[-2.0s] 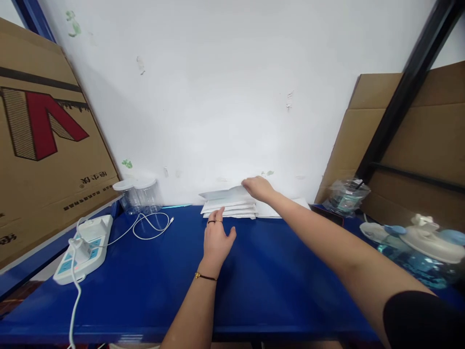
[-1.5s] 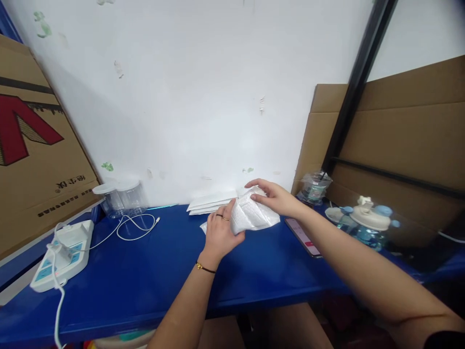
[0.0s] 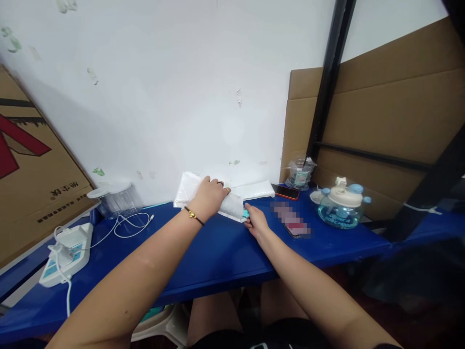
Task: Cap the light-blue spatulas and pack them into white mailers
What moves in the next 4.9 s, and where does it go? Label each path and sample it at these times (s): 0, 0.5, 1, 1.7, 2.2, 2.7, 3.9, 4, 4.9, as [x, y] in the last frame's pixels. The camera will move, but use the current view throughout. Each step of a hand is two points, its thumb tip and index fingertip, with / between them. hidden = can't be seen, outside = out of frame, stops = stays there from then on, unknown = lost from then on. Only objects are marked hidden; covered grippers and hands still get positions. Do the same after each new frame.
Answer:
white bubble mailer: [211, 199] [178, 212] [191, 203] [175, 228] [174, 209] stops
bunch of light-blue spatulas: [246, 213] [235, 220] stops
left hand: [222, 205]/[230, 194] [184, 223]/[198, 205] [188, 211]/[190, 191] [197, 229]/[195, 208] [228, 210]/[229, 208] [222, 211]/[223, 208] [228, 218]/[228, 219] stops
right hand: [245, 203]/[247, 210] [250, 203]/[253, 211] [246, 208]/[247, 212] [249, 204]/[247, 204] [241, 209]/[241, 209] [247, 208]/[248, 208] [246, 215]/[246, 214] [244, 213]/[245, 213] [251, 216]/[247, 217]

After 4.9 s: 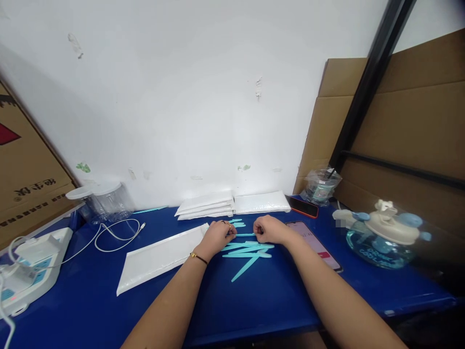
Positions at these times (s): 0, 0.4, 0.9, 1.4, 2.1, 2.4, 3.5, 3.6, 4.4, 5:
left hand: [235, 236]/[236, 236] [220, 226]/[222, 226] [235, 240]/[232, 242] [224, 236]/[222, 232] [226, 230]/[225, 233] [226, 231]/[225, 229] [241, 254]/[237, 253] [238, 246]/[235, 247] [221, 231]/[220, 227] [233, 236]/[231, 243]
right hand: [262, 237]/[258, 237] [261, 226]/[260, 227] [250, 240]/[252, 238] [261, 243]/[261, 241] [259, 231]/[259, 231] [267, 251]/[267, 246] [258, 248]/[261, 248] [259, 249]/[263, 248] [259, 233]/[260, 229] [257, 234]/[259, 232]

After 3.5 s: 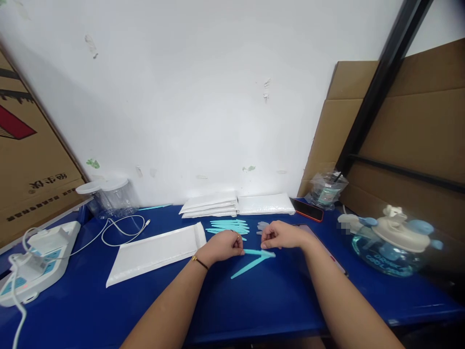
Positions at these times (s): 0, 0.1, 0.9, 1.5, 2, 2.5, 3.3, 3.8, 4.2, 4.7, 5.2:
left hand: [245, 254]/[241, 253] [243, 246]/[239, 247] [226, 230]/[224, 226] [238, 235]/[236, 243] [233, 223]/[232, 228] [236, 225]/[234, 231] [239, 228]/[236, 233] [233, 224]/[232, 230] [234, 225]/[233, 230] [241, 245]/[239, 246] [229, 236]/[228, 236]
right hand: [263, 249]/[266, 249] [264, 250]/[267, 249] [263, 234]/[265, 231] [262, 234]/[264, 233] [262, 216]/[263, 219] [256, 219]/[253, 221] [261, 217]/[261, 219] [262, 215]/[262, 214] [258, 219]/[257, 216] [262, 240]/[260, 237] [267, 242]/[268, 239]

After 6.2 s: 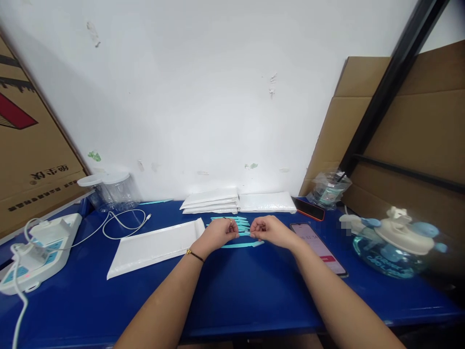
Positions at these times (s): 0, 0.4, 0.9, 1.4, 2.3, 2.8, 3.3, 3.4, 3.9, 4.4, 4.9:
left hand: [239, 236]/[236, 236] [225, 229]/[226, 224] [224, 224]/[225, 226] [230, 218]/[230, 216] [237, 225]/[235, 230] [224, 233]/[224, 234] [228, 227]/[227, 232] [229, 223]/[229, 229] [231, 219]/[229, 227] [237, 228]/[234, 237] [230, 230]/[229, 232]
right hand: [252, 236]/[253, 236] [272, 235]/[269, 232] [263, 229]/[263, 229] [264, 212]/[264, 210] [256, 226]/[255, 225] [262, 232]/[264, 232] [256, 227]/[257, 228] [257, 223]/[256, 223] [258, 217]/[257, 215] [255, 234]/[252, 231] [273, 233]/[272, 232]

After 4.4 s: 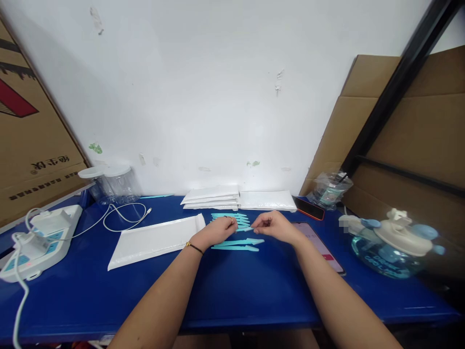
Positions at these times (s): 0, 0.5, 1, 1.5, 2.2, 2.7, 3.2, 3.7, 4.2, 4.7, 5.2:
left hand: [238, 224]/[235, 233] [230, 226]/[229, 228] [232, 225]/[230, 229] [230, 224]/[230, 223] [232, 227]/[231, 228] [229, 221]/[231, 218] [228, 223]/[228, 224] [230, 224]/[229, 225] [229, 220]/[231, 217] [227, 223]/[226, 225] [229, 223]/[229, 225]
right hand: [255, 231]/[253, 227] [273, 231]/[272, 230] [257, 228]/[255, 230] [269, 220]/[266, 221] [254, 229]/[254, 229] [270, 217]/[267, 218] [257, 223]/[259, 227] [253, 225]/[251, 226] [266, 215]/[265, 214] [257, 219]/[254, 221] [253, 223]/[249, 224]

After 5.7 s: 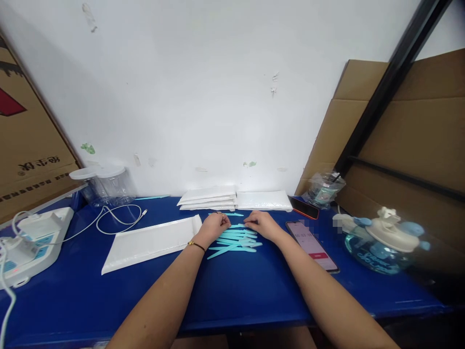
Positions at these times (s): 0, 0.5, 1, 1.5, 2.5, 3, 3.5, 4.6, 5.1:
white bubble mailer: [152, 243] [152, 243] [152, 243] [152, 243] [152, 243] [152, 243] [155, 243] [237, 216] [237, 212]
bunch of light-blue spatulas: [236, 239] [236, 239] [239, 240] [236, 237] [258, 259] [250, 263] [302, 252] [289, 192] hidden
left hand: [230, 225]/[229, 225] [233, 223]/[234, 218] [240, 229]/[239, 221] [232, 247]/[233, 231] [266, 238]/[260, 243] [256, 235]/[255, 231] [191, 267]/[191, 214] [251, 220]/[235, 196] unknown
right hand: [249, 221]/[245, 222] [262, 223]/[260, 223] [252, 222]/[247, 220] [242, 245]/[238, 228] [237, 226]/[241, 228] [264, 267]/[253, 228] [274, 240]/[275, 250] [243, 189]/[240, 181] [251, 177]/[242, 170]

